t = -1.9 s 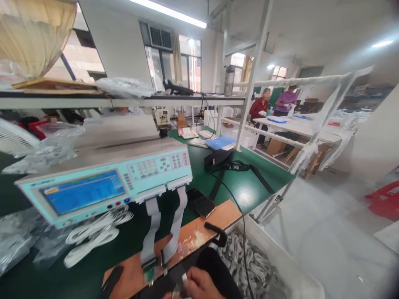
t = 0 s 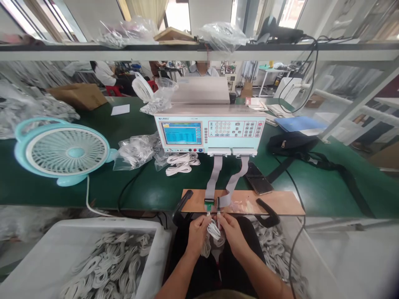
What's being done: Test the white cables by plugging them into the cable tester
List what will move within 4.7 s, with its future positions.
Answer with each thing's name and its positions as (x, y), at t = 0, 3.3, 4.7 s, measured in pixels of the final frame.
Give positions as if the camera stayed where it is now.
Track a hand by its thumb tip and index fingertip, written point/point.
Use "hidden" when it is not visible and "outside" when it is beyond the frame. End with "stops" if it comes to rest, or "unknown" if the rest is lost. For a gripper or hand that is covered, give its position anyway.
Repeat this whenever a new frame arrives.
coiled white cable: (206, 247) (227, 245) (215, 234)
left hand: (211, 218)/(213, 227) (234, 249)/(233, 248) (210, 218)/(211, 227)
right hand: (218, 215)/(217, 225) (228, 232)/(225, 233) (217, 218)/(218, 226)

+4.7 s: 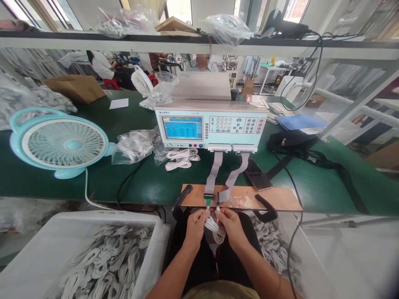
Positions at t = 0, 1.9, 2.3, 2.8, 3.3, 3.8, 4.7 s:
coiled white cable: (214, 227) (210, 229) (212, 228) (233, 246) hidden hidden hidden
coiled white cable: hidden hidden (187, 254) (207, 267) (228, 268) (216, 241) (218, 230)
right hand: (216, 212)/(217, 219) (213, 213)/(214, 213) (217, 210)/(216, 217) (237, 229)/(239, 239) (225, 253)/(222, 251) (224, 242)/(222, 241) (217, 214)/(216, 220)

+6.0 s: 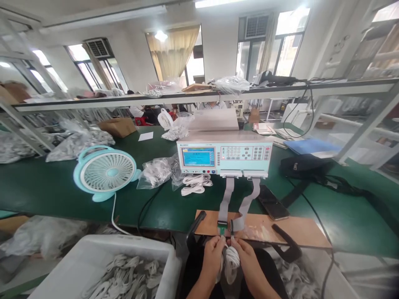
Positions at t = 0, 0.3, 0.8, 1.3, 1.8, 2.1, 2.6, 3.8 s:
coiled white cable: (231, 262) (232, 262) (264, 293) hidden hidden hidden hidden hidden
coiled white cable: (219, 270) (221, 270) (231, 294) (248, 294) (238, 275) (236, 270) (237, 284) (237, 265)
left hand: (226, 236)/(227, 248) (225, 236)/(226, 248) (226, 248)/(232, 257) (240, 266)/(241, 258) (236, 262)/(236, 261) (234, 255)/(233, 250) (232, 265)/(231, 262) (224, 243)/(225, 256)
right hand: (231, 240)/(228, 245) (232, 240)/(229, 245) (259, 263)/(264, 279) (246, 282)/(241, 279) (239, 264)/(238, 263) (235, 254)/(233, 258) (234, 266)/(235, 269) (234, 239)/(232, 243)

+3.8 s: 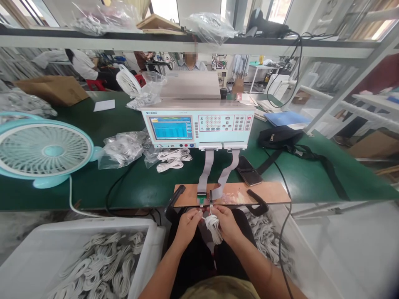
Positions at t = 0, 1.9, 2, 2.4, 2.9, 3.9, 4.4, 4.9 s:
coiled white cable: hidden hidden hidden (201, 244) (210, 245) (205, 254) (218, 256) (228, 249)
coiled white cable: hidden hidden hidden hidden hidden hidden (209, 260) (195, 259)
right hand: (211, 207)/(210, 211) (210, 209)/(207, 209) (210, 209)/(207, 209) (210, 212)/(209, 217) (211, 210)/(210, 216) (209, 212)/(211, 221) (247, 238)/(245, 228) (230, 247)/(224, 240)

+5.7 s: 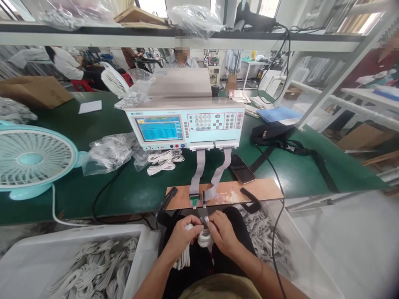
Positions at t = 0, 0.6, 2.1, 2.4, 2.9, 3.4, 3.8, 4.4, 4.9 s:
coiled white cable: (204, 238) (207, 232) (202, 227) (202, 225) hidden hidden hidden hidden hidden
coiled white cable: (183, 256) (181, 253) (189, 245) (192, 244) (198, 255) (206, 267) (205, 269) (204, 232) (205, 230)
left hand: (203, 225)/(201, 227) (199, 230)/(203, 227) (196, 208)/(197, 217) (195, 208)/(196, 218) (196, 221)/(198, 224) (220, 231)/(216, 232) (215, 226)/(218, 232) (204, 220)/(205, 228) (202, 215)/(203, 222)
right hand: (210, 222)/(207, 227) (206, 212)/(206, 218) (201, 210)/(199, 214) (202, 210)/(202, 215) (247, 222)/(248, 225) (209, 272)/(207, 271) (205, 260)/(204, 260) (205, 216)/(206, 218) (205, 214)/(205, 218)

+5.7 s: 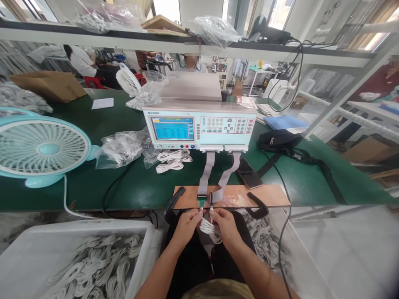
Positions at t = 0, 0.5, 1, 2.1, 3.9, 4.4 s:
left hand: (203, 213)/(201, 225) (202, 213)/(201, 222) (203, 213)/(207, 215) (204, 214)/(208, 212) unknown

